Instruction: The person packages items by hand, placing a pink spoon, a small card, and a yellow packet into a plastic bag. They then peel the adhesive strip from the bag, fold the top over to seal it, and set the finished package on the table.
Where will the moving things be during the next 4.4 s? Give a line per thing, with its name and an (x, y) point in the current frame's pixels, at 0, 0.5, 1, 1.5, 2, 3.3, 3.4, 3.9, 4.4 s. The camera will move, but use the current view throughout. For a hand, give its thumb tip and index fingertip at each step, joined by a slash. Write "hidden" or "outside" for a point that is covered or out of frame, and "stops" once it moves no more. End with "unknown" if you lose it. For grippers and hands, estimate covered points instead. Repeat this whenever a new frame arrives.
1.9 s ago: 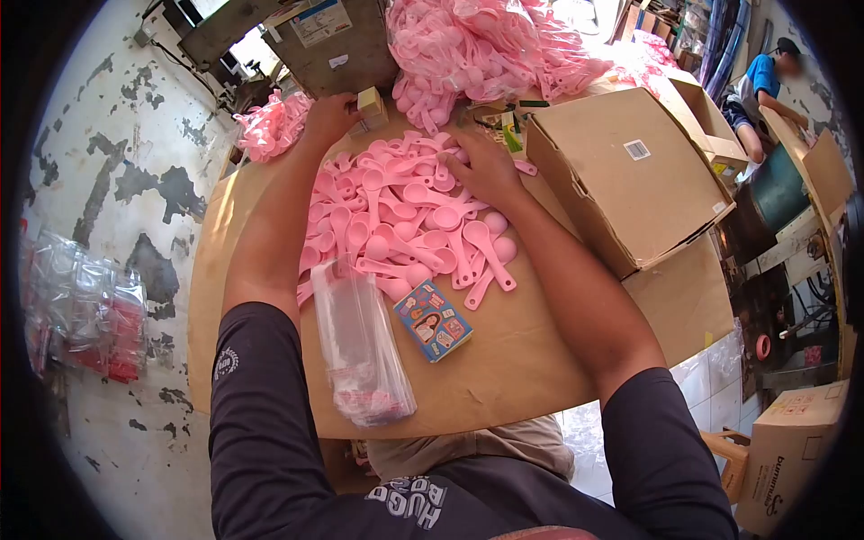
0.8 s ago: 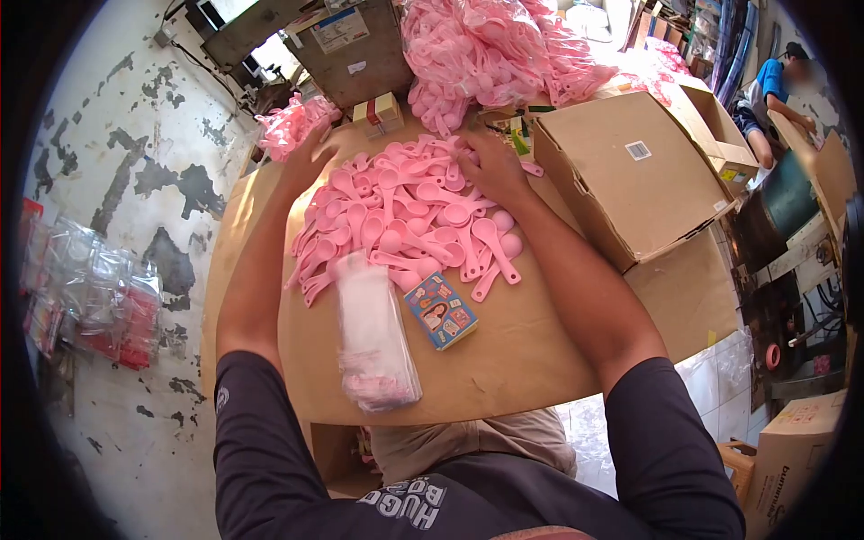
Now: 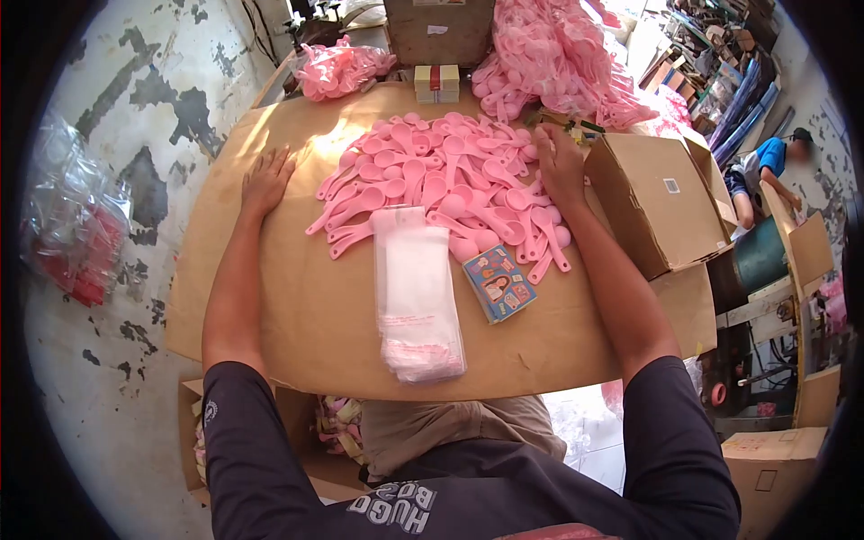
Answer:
right hand: (541, 128)/(543, 123) (557, 114)/(543, 110) (554, 474)/(495, 426) (500, 325)/(509, 310) (503, 321)/(513, 306) (325, 424)/(274, 440) (313, 393)/(260, 400) (316, 382)/(270, 403) (336, 381)/(275, 391)

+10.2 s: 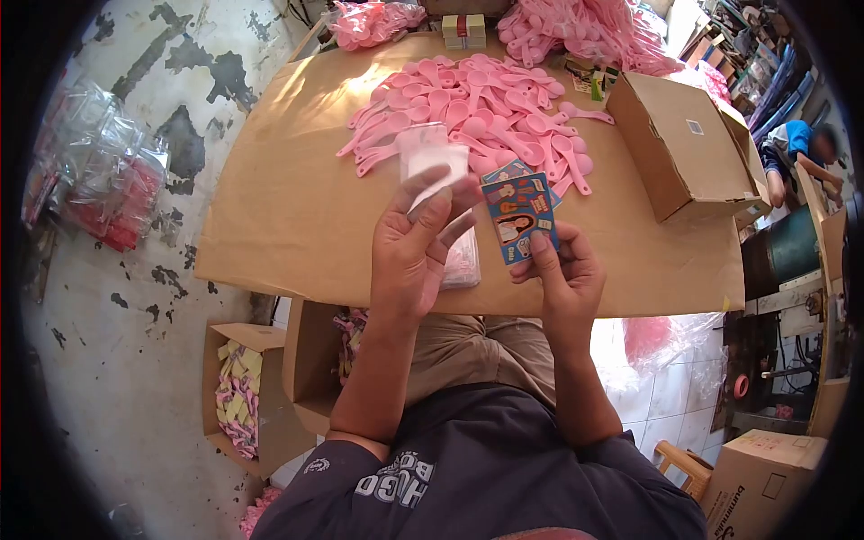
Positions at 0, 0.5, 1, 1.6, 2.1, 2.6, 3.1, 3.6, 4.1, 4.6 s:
blue illustrated card: (521, 219) (514, 234) (504, 237) (526, 226) (501, 247) (462, 218) (424, 229) (363, 209) (475, 226) (468, 226)
clear plastic bag: (439, 182) (460, 187) (483, 207) (518, 210) (501, 244) (464, 221) (431, 233) (376, 210) (484, 230) (471, 232)
pink plastic spoon: (571, 161) (571, 161) (571, 161) (571, 161) (571, 161) (571, 161) (574, 166) (529, 257) (490, 235) (459, 213)
left hand: (429, 178)/(445, 171) (465, 188)/(480, 161) (477, 180)/(506, 166) (530, 223)/(549, 218) (497, 200)/(485, 135) (466, 185)/(479, 160) (404, 194)/(434, 172) (317, 190)/(341, 152) (439, 183)/(480, 161) (455, 190)/(483, 164)
right hand: (539, 233)/(533, 225) (537, 245)/(531, 234) (526, 247)/(521, 239) (548, 235)/(537, 225) (518, 255)/(518, 257) (515, 270)/(527, 257) (582, 178)/(594, 172) (550, 279)/(551, 271) (535, 277)/(534, 247) (544, 294)/(543, 269)

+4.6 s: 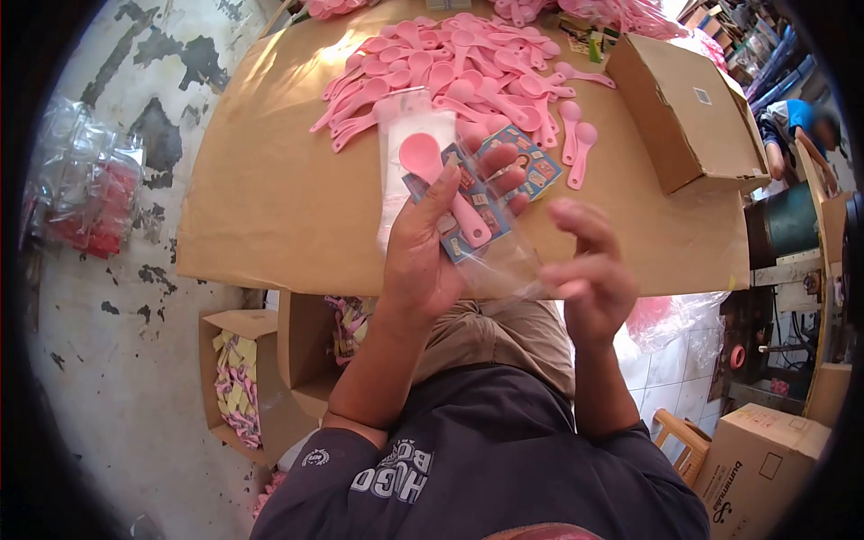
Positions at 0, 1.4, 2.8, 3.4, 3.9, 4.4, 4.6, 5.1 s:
blue illustrated card: (458, 204) (536, 264) (525, 268) (480, 239) (308, 222) stops
clear plastic bag: (462, 211) (540, 253) (525, 268) (480, 239) (306, 215) stops
pink plastic spoon: (447, 190) hidden (523, 303) (476, 223) (300, 211) stops
blue illustrated card: (527, 162) (527, 162) (527, 162) (527, 162) (527, 162) (535, 150) (559, 137) (593, 145)
clear plastic bag: (406, 175) (406, 175) (406, 175) (406, 175) (406, 175) (432, 175) (436, 176) (395, 141)
left hand: (442, 165)/(473, 133) (547, 256)/(552, 181) (491, 230)/(494, 227) (472, 247)/(483, 208) (252, 220)/(261, 199) (397, 170)/(382, 178) (396, 166)/(383, 176) (375, 171)/(377, 171)
right hand: (549, 286)/(548, 258) (578, 198)/(588, 178) (572, 240)/(560, 239) (550, 240)/(562, 220) (554, 169)/(575, 155) (550, 160)/(561, 164) (569, 152)/(570, 148) (603, 159)/(597, 151)

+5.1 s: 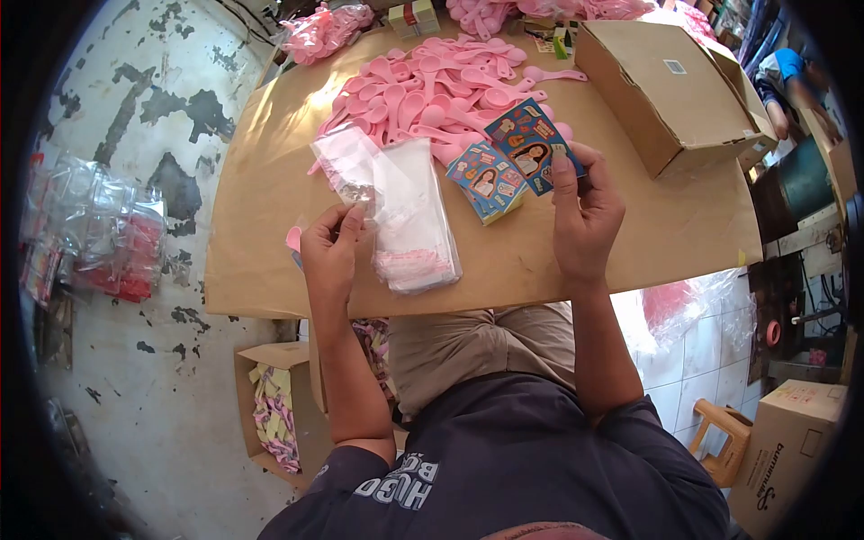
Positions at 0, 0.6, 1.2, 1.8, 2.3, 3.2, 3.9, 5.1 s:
blue illustrated card: (535, 146) (430, 226) (437, 222) (465, 206) (460, 213) (448, 227) (429, 221) (414, 242)
clear plastic bag: (362, 178) (270, 200) (307, 193) (340, 182) (305, 179) (405, 208) (403, 210) (400, 243)
left hand: (360, 204)/(365, 204) (306, 215)/(307, 205) (350, 205)/(359, 186) (386, 202)/(403, 184) (376, 190)/(385, 161) (413, 206)/(448, 195) (439, 229)/(472, 199) (397, 210)/(424, 157)
right hand: (559, 156)/(554, 149) (447, 219)/(452, 213) (466, 226)/(464, 217) (497, 218)/(497, 203) (492, 221)/(494, 206) (479, 222)/(476, 216) (472, 241)/(474, 238) (447, 251)/(484, 217)

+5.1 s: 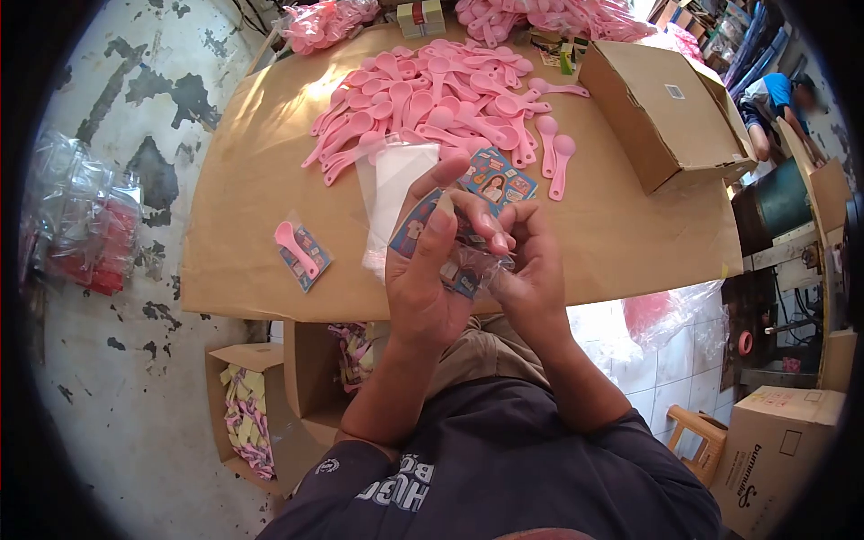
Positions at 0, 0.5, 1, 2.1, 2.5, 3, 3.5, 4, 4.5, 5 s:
blue illustrated card: (443, 243) (352, 235) (387, 233) (355, 254) (315, 258) (425, 223) (470, 231) (470, 244) (507, 272) (498, 284)
clear plastic bag: (445, 243) (362, 237) (400, 238) (367, 258) (334, 260) (440, 228) (474, 237) (470, 244) (507, 259) (499, 269)
pink plastic spoon: (560, 163) (560, 163) (560, 163) (567, 167) (602, 171) (507, 266) (457, 219) (465, 230) (505, 311) hidden
left hand: (435, 209)/(459, 156) (309, 201)/(330, 157) (341, 197)/(368, 151) (303, 232)/(331, 189) (244, 272)/(260, 193) (354, 199)/(388, 146) (428, 190)/(469, 156) (455, 192)/(491, 164) (505, 254)/(512, 211) (500, 266)/(486, 210)
right hand: (468, 254)/(504, 223) (520, 245)/(508, 231) (493, 278)/(512, 252) (570, 185)/(582, 178) (612, 197)/(614, 187) (548, 287)/(538, 268) (510, 267)/(533, 241) (503, 266)/(483, 248) (517, 270)/(546, 181) (529, 223)/(529, 195)

